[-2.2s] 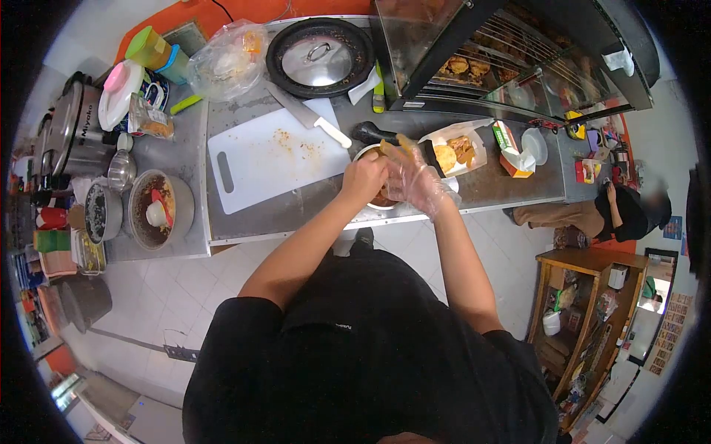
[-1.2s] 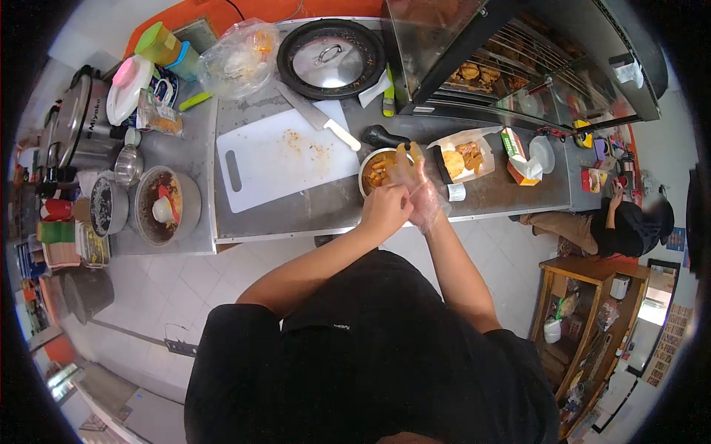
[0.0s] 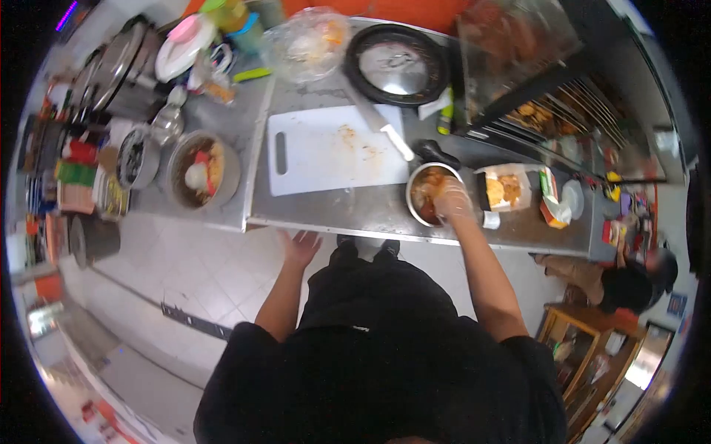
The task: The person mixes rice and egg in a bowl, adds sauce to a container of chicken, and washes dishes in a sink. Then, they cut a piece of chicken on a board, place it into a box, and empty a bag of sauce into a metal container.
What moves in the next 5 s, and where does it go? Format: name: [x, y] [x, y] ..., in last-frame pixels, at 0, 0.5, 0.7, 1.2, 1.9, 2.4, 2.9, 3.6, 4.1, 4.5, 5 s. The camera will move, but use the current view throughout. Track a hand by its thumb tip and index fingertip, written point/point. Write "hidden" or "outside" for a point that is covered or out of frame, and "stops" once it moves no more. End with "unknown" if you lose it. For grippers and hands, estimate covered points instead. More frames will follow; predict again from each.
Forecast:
metal mixing bowl: [433, 194] [433, 194] [433, 194] [433, 194] [475, 198] [509, 223] [564, 252] [563, 232] [554, 227] [535, 227] [561, 230]
small green and orange takeout box: [552, 201] [552, 201] [552, 201] [552, 201] [552, 201] [552, 201] [552, 201] [550, 200] [556, 202] [551, 199] [566, 198]
sauced chicken pieces: [429, 195] [435, 192] [434, 187] [438, 187] [451, 192] [469, 213] [536, 239] [533, 223] [522, 222] [504, 222] [520, 226]
left hand: [279, 229]/[305, 228] [315, 226]/[326, 226] [313, 225]/[325, 224] [327, 239]/[335, 233] [426, 199]/[425, 196] [448, 229]/[447, 221] [519, 246]/[518, 240] [555, 238]/[563, 227] [558, 218]/[560, 214] [557, 226]/[557, 210] [577, 217]/[574, 208]
right hand: [433, 190]/[434, 180] [433, 182]/[441, 174] [427, 193]/[425, 182] [433, 201]/[429, 184] [436, 203]/[437, 187] [463, 227]/[458, 219] [523, 243]/[523, 234] [526, 232]/[519, 223] [515, 228]/[514, 220] [498, 223]/[500, 220] [521, 230]/[517, 221]

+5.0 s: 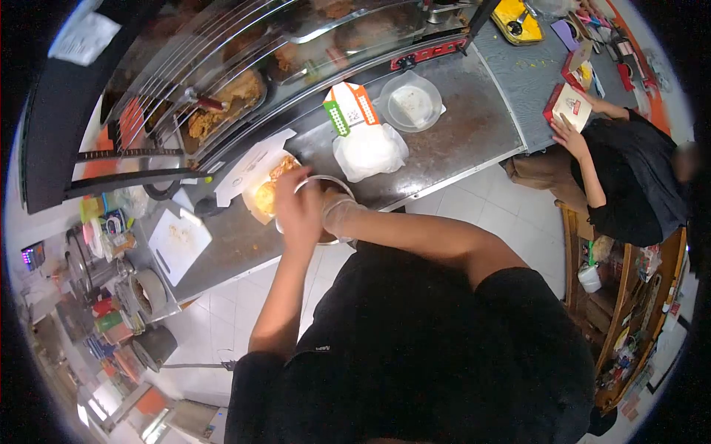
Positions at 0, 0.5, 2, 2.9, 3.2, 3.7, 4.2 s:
sauced chicken pieces: [315, 210] [318, 210] [336, 186] [366, 148] stops
left hand: [316, 183]/[305, 172] [311, 237]/[303, 233] [321, 234]/[312, 231] [324, 232]/[313, 227] [319, 231]/[309, 229] [330, 231]/[319, 230] [321, 232]/[311, 227]
right hand: [312, 218]/[309, 207] [328, 222]/[312, 208] [328, 170]/[312, 181] [337, 205]/[331, 197] [339, 209]/[322, 197] [326, 213]/[318, 210] [374, 143]/[372, 142]

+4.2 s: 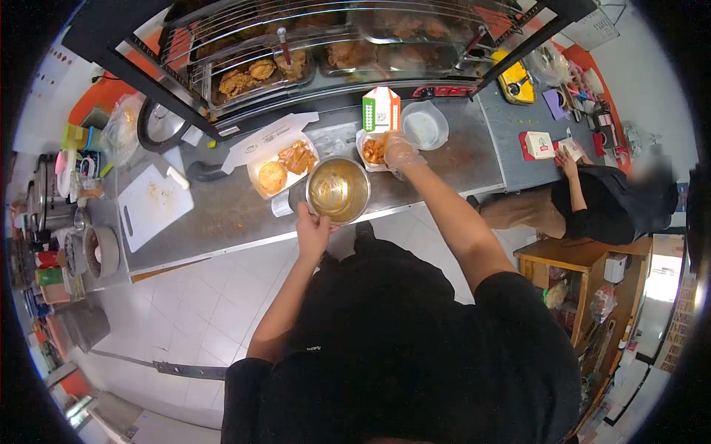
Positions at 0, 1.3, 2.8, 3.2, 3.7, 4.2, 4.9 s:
metal mixing bowl: [338, 190] [332, 184] [338, 185] [318, 199] [139, 229] [109, 175] [103, 178]
left hand: [325, 216]/[316, 209] [331, 216]/[331, 203] [299, 222]/[291, 220] [250, 303]/[246, 300] [194, 331]/[193, 331] [144, 304]/[152, 299] [155, 266]/[161, 260]
right hand: [389, 149]/[386, 148] [327, 176]/[329, 184] [367, 186]/[372, 192] [348, 197]/[351, 202] [148, 214]/[150, 219] [110, 180]/[119, 185] [247, 246]/[259, 237]

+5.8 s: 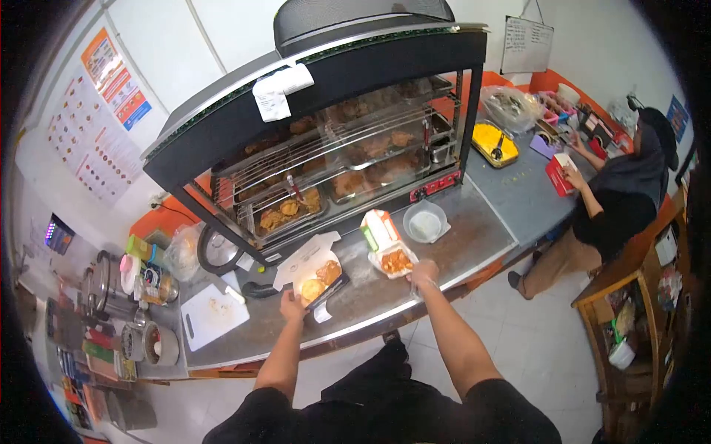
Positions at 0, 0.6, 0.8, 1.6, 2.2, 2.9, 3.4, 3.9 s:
small green and orange takeout box: [388, 245] [509, 216] [537, 180] [537, 180] [537, 180] [537, 180] [537, 180] hidden
white paper liner: [393, 262] [514, 229] [535, 190] [535, 190] [535, 190] [535, 190] hidden hidden
sauced chicken pieces: [396, 262] [512, 229] [533, 190] [533, 190] [533, 190] [533, 190] hidden hidden
meal box with rice and chicken: [317, 280] [375, 282] [394, 280] [449, 263] [505, 193] [498, 190] [498, 190] hidden
small white order slip: [322, 314] [322, 314] [322, 314] [423, 271] [498, 213] [487, 220] [487, 220] hidden
left hand: [299, 295]/[295, 291] [347, 286]/[344, 280] [365, 282]/[362, 278] [420, 263]/[412, 258] [503, 223]/[497, 213] [436, 303]/[428, 290] [236, 388]/[239, 387] outside
right hand: [412, 271]/[416, 271] [522, 234]/[522, 235] [522, 214]/[518, 219] [484, 251]/[482, 256] [534, 193]/[532, 197] [464, 248]/[457, 252] [273, 333]/[255, 338] [128, 349]/[129, 360]

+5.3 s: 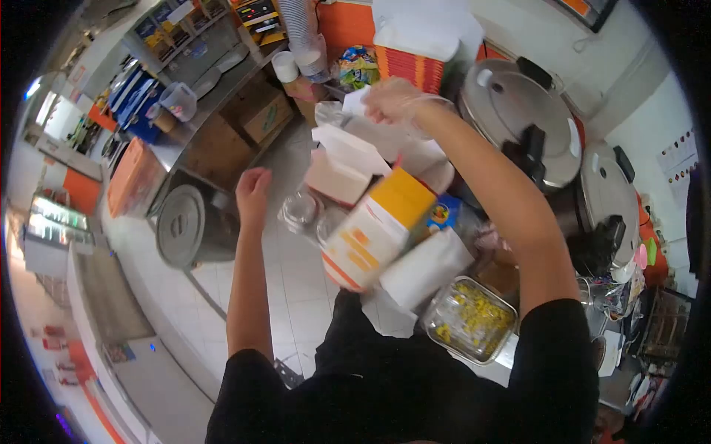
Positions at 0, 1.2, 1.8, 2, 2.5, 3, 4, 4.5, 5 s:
white-lined cardboard meal box: [383, 139] [367, 118] [358, 112] [366, 118] [372, 98] [571, 349] hidden hidden hidden
rice cooker lid: [519, 117] [519, 117] [519, 117] [519, 117] [519, 117] [519, 117] [558, 63] [514, 18] [559, 83]
left hand: [265, 174]/[265, 173] [345, 128]/[340, 127] [363, 89]/[368, 87] [367, 94]/[376, 92] [369, 107]/[372, 102] [460, 113]/[480, 86] [593, 44]/outside [517, 29]/outside unknown
right hand: [364, 107]/[369, 111] [348, 117]/[350, 122] [361, 97]/[362, 92] [363, 102]/[367, 100] [387, 76]/[391, 75] [612, 355]/[618, 358] [578, 168]/[576, 153] [462, 119]/[459, 111] unknown

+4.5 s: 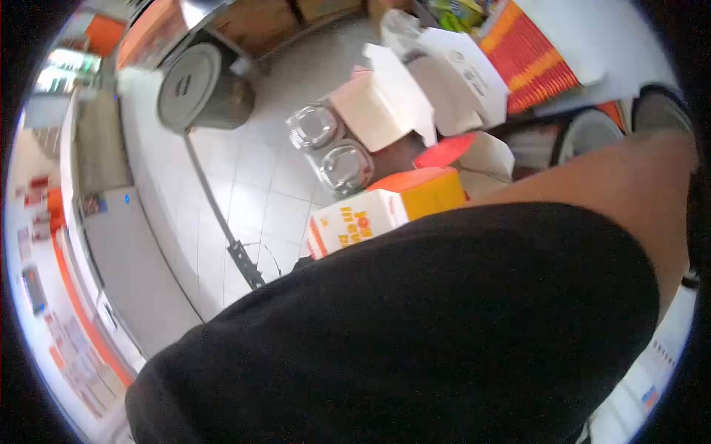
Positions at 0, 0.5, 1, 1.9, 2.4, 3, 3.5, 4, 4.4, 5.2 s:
white-lined cardboard meal box: hidden hidden [465, 410] [457, 436] outside [503, 442] stops
rice cooker lid: [664, 122] [637, 158] [597, 197] [591, 157] stops
paper-wrapped rice ball: hidden hidden [461, 407] [478, 431] [483, 440] [499, 438] [503, 442] [505, 442] [505, 442] hidden

